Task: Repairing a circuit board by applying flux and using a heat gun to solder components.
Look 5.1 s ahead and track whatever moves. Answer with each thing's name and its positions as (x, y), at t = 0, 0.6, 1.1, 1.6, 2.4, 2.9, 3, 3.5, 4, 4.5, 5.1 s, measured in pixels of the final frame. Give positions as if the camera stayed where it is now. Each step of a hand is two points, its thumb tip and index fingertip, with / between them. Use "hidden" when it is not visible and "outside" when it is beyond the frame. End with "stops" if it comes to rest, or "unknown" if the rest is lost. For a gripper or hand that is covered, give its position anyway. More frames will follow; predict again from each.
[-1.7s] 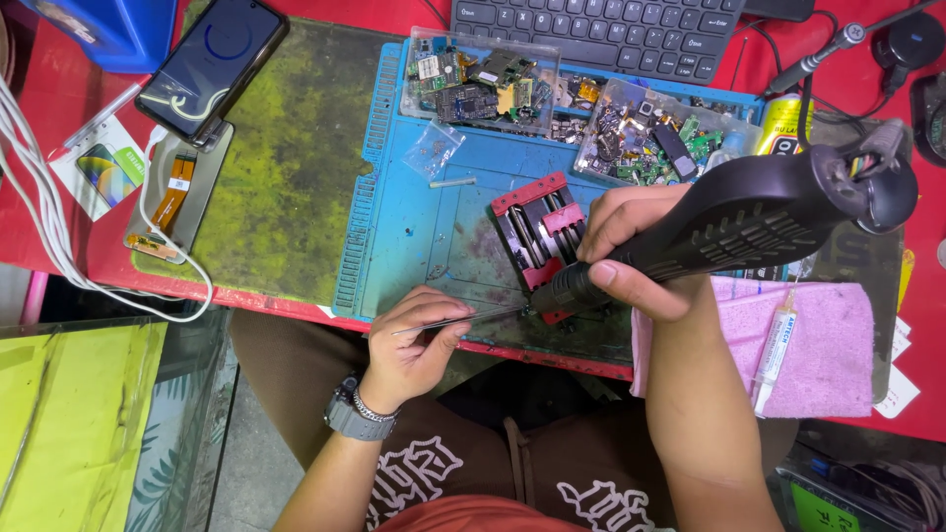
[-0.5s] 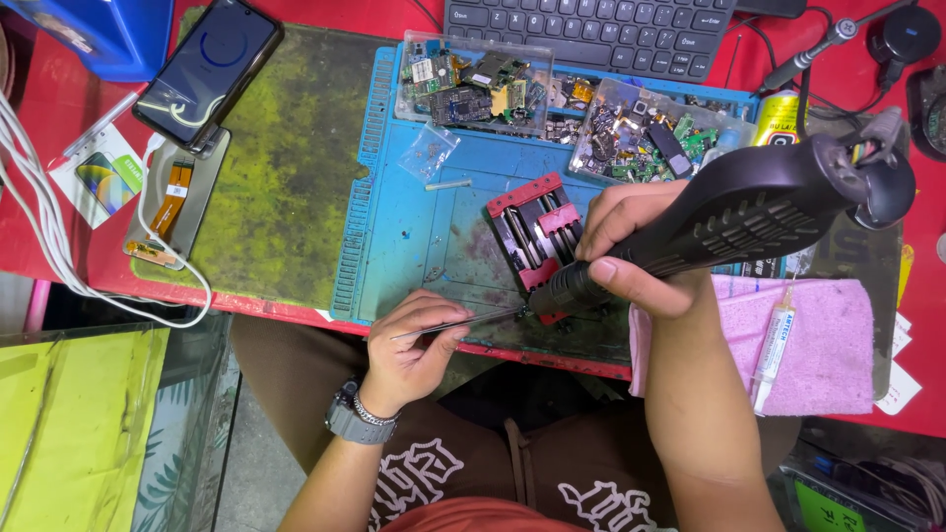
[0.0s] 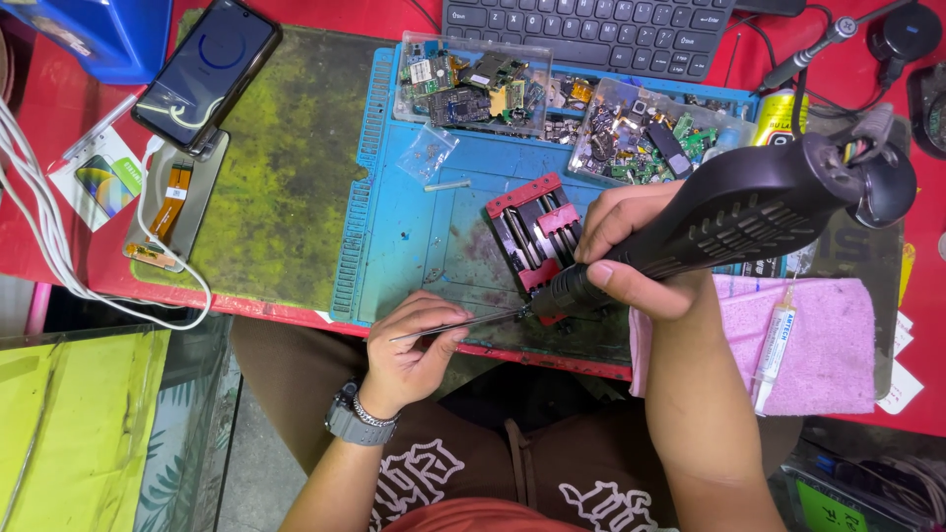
black hot air gun: (712, 220) (713, 222) (710, 221) (710, 221) (701, 223) (688, 229) (690, 230) (691, 229) stops
right hand: (585, 265)/(586, 266) (584, 262)/(588, 263) (582, 263)/(583, 263) (584, 264)/(584, 265) (576, 269)/(578, 268) (565, 273)/(567, 276) (566, 272)/(567, 274) (568, 273)/(570, 274) (568, 273)/(570, 274) (573, 270)/(573, 271) (576, 268)/(576, 271)

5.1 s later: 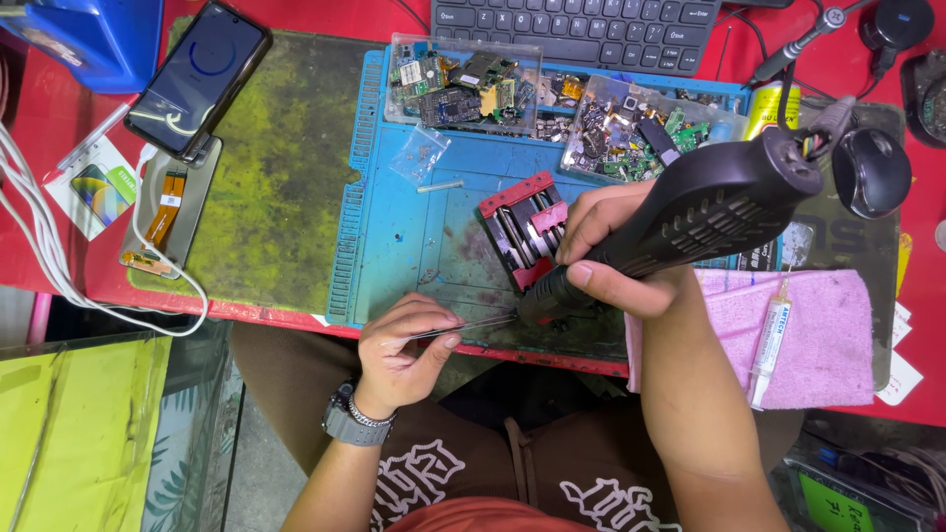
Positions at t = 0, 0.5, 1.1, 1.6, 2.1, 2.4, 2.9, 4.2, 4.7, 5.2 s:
black hot air gun: (684, 219) (680, 221) (685, 217) (689, 216) (711, 202) (717, 199) (697, 202) (695, 206) stops
metal tweezers: (448, 330) (448, 329) (450, 331) (448, 331) (437, 328) (369, 290) (375, 275) (438, 316) (452, 324) (451, 323)
left hand: (459, 331)/(457, 326) (460, 330)/(458, 325) (462, 331)/(460, 327) (459, 329)/(459, 326) (446, 326)/(444, 324) (382, 287)/(383, 285) (388, 270)/(385, 268) (448, 315)/(446, 311) (461, 326)/(458, 318) (462, 324)/(459, 317)
right hand: (564, 266)/(565, 268) (560, 266)/(563, 269) (566, 264)/(565, 265) (571, 262)/(570, 262) (594, 245)/(593, 245) (599, 240)/(598, 242) (582, 242)/(584, 246) (577, 249)/(580, 254) (571, 253)/(577, 257) (580, 256)/(589, 250)

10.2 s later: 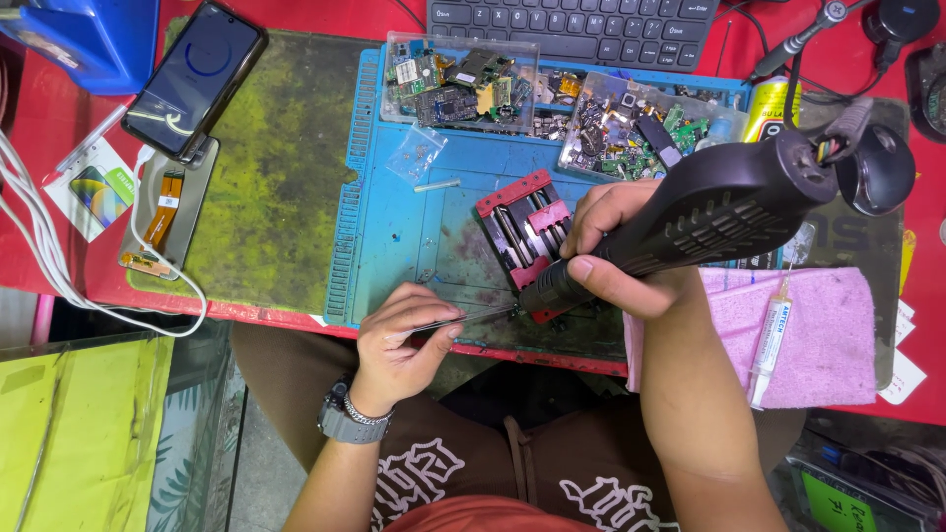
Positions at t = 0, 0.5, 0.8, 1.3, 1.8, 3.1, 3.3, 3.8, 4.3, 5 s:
black hot air gun: (689, 217) (690, 218) (691, 216) (724, 190) (721, 190) (716, 200) (707, 211) (696, 216) stops
metal tweezers: (451, 321) (449, 320) (448, 320) (376, 302) (376, 277) (460, 329) stops
left hand: (460, 321)/(457, 315) (459, 318)/(456, 314) (458, 318)/(456, 314) (396, 297)/(396, 295) (385, 275)/(382, 270) (470, 329)/(467, 322) stops
right hand: (567, 259)/(583, 257) (568, 259)/(585, 258) (568, 258)/(586, 255) (623, 213)/(631, 213) (618, 209)/(627, 206) (599, 245)/(616, 241) (584, 256)/(602, 253) (572, 256)/(591, 256) stops

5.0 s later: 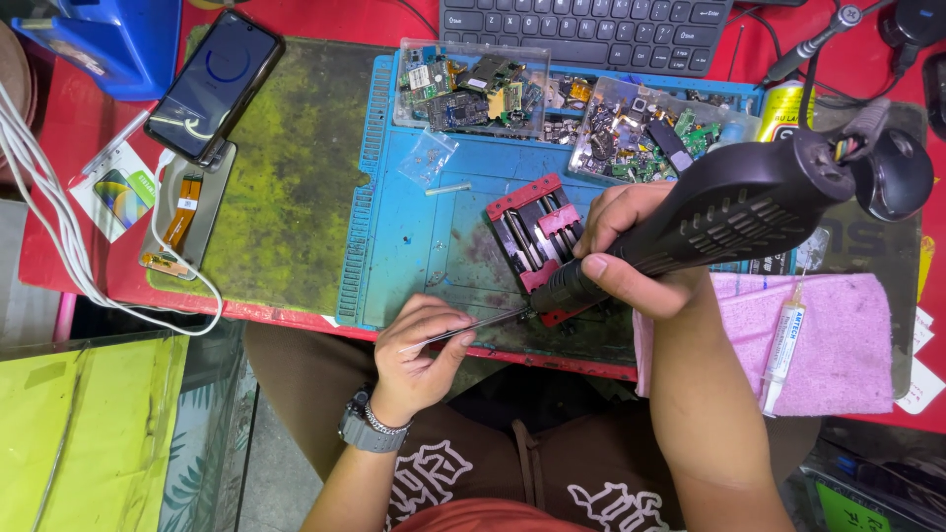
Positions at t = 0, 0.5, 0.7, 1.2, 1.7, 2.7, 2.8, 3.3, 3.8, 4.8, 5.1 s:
black hot air gun: (704, 217) (702, 216) (703, 215) (705, 213) (698, 218) (701, 217) (704, 218) (702, 219) (701, 219) (700, 215) (731, 193)
right hand: (581, 257)/(599, 256) (580, 258)/(598, 255) (582, 257)/(599, 255) (583, 256)/(600, 254) (577, 259)/(595, 256) (580, 260)/(598, 256) (580, 259)/(597, 255) (580, 259)/(597, 257) (579, 262)/(597, 259) (582, 256)/(600, 254) (623, 215)/(633, 215)

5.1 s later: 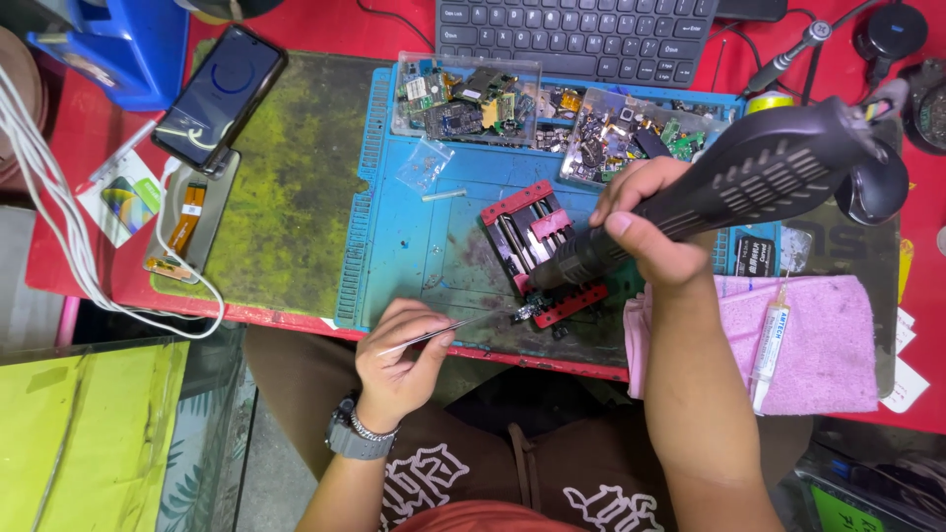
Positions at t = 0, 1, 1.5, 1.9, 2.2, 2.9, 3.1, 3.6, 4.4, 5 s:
black hot air gun: (709, 195) (725, 188) (732, 188) (723, 192) (712, 201) (691, 204) stops
metal tweezers: (442, 331) (387, 284) (387, 286) (465, 331) (464, 331) (472, 333) (472, 332) (464, 328) (471, 331) (473, 331)
left hand: (451, 329)/(449, 324) (395, 282)/(392, 278) (393, 288)/(389, 283) (473, 329)/(469, 325) (473, 328)/(469, 324) (482, 330)/(479, 326) (481, 330)/(479, 326) (470, 327)/(468, 323) (480, 331)/(478, 325) (481, 330)/(478, 326)
right hand: (608, 217)/(618, 217) (634, 193)/(645, 192) (642, 195)/(652, 194) (617, 226)/(632, 224) (603, 235)/(619, 234) (584, 245)/(599, 245) stops

